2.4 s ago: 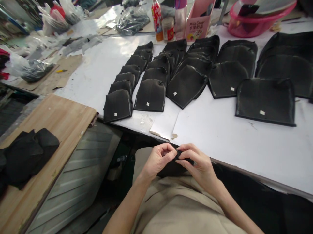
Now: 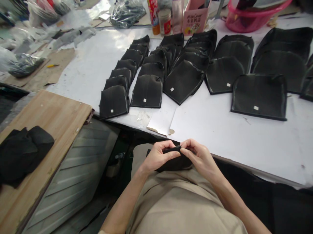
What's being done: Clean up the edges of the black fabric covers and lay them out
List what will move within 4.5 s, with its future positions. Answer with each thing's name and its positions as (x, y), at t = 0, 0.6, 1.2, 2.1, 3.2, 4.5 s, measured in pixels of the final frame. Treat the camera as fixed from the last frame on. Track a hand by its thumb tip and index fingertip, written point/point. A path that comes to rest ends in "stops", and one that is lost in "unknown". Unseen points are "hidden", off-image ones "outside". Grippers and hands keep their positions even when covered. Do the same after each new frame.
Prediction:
black fabric cover: (174, 161) (173, 161) (171, 160) (165, 159) (161, 156) (167, 154)
left hand: (181, 153)/(174, 155) (179, 153)/(172, 156) (177, 155)/(168, 152) (166, 147)/(159, 153) (151, 144)/(149, 151) (148, 144)/(152, 147)
right hand: (181, 148)/(182, 150) (180, 149)/(182, 151) (183, 145)/(185, 148) (174, 153)/(179, 153) (177, 148)/(183, 153) (182, 143)/(185, 148)

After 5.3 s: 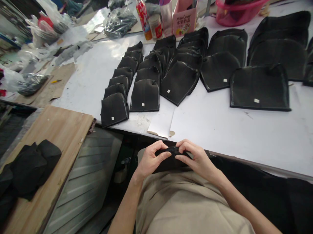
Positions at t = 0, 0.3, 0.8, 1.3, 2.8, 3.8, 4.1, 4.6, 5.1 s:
black fabric cover: (171, 161) (168, 162) (168, 164) (170, 163) (173, 168) (174, 168) (175, 171) stops
left hand: (170, 151)/(167, 155) (170, 146)/(167, 154) (172, 147)/(166, 153) (171, 150)/(168, 153) (175, 156)/(171, 158) (174, 157)/(172, 160) stops
right hand: (176, 156)/(182, 157) (177, 152)/(178, 155) (177, 152)/(173, 157) (177, 149)/(178, 154) (176, 154)/(177, 151) (177, 156)/(176, 154) (177, 158)/(176, 153) (179, 160)/(178, 155) (178, 165)/(181, 162)

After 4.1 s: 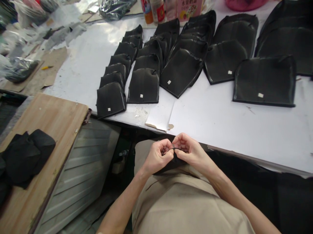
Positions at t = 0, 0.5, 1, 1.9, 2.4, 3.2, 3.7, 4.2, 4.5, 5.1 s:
left hand: (173, 151)/(170, 153) (174, 151)/(172, 154) (173, 150)/(172, 154) (181, 152)/(174, 154) (180, 147)/(174, 151) stops
right hand: (175, 151)/(174, 146) (178, 153)/(177, 148) (176, 157)/(179, 155) (183, 146)/(184, 150) (184, 145)/(185, 148) stops

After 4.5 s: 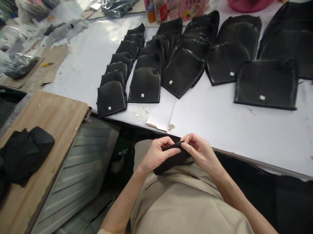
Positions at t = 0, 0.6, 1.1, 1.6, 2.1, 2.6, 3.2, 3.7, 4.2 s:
black fabric cover: (172, 160) (172, 159) (173, 160) (173, 160) (171, 160) (167, 157) (166, 151) (167, 151) (167, 154)
left hand: (181, 150)/(174, 151) (181, 150)/(174, 151) (182, 150)/(175, 151) (181, 152)/(174, 150) (181, 148)/(174, 150) (168, 142)/(164, 146) (153, 135)/(150, 140) (153, 138)/(150, 144) (155, 141)/(153, 147)
right hand: (183, 143)/(186, 147) (183, 144)/(187, 148) (182, 142)/(186, 147) (182, 144)/(184, 148) (180, 144)/(183, 148) (178, 147)/(182, 147) (182, 148)/(184, 145) (178, 145)/(178, 139) (166, 146)/(168, 140)

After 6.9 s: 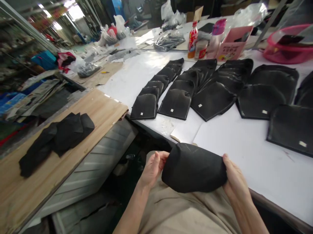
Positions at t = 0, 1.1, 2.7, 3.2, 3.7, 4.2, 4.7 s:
black fabric cover: (194, 169) (175, 170) hidden hidden hidden hidden hidden
black fabric cover with white sticker: hidden hidden outside (271, 177) (204, 168) (201, 168) (211, 168)
left hand: (158, 151)/(176, 158) (175, 176)/(175, 176) (170, 147)/(167, 146) (221, 175)/(218, 167) (189, 164)/(186, 156) (180, 160)/(178, 153) (182, 171)/(183, 163)
right hand: (220, 154)/(217, 158) (177, 145)/(175, 151) outside (282, 206)/(265, 187) (234, 164)/(237, 156) (221, 162)/(216, 160) (235, 170)/(243, 176)

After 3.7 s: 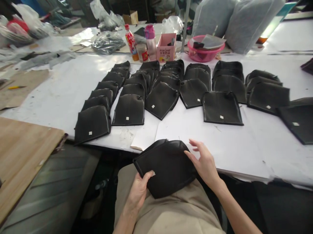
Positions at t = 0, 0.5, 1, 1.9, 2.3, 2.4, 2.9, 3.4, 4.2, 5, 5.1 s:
black fabric cover with white sticker: (166, 167) (163, 168) (168, 167) (156, 182) (145, 176) (144, 177) (151, 179) (149, 179) (148, 180) (151, 175) (154, 178)
left hand: (153, 170)/(152, 160) (144, 170)/(143, 161) (144, 184)/(145, 173) (120, 167)/(120, 161) (120, 169)/(126, 165) (120, 169)/(126, 165) (121, 172)/(126, 169) (120, 174)/(125, 173) (119, 175)/(123, 179) (150, 173)/(153, 173) (151, 171)/(155, 176)
right hand: (186, 152)/(187, 144) (174, 157)/(172, 155) (183, 161)/(190, 163) (165, 155)/(160, 150) (177, 159)/(166, 149) (178, 174)/(165, 153) (167, 156)/(171, 160) (169, 154)/(171, 156) (169, 154)/(171, 157) (159, 169)/(162, 171) (159, 170)/(163, 172)

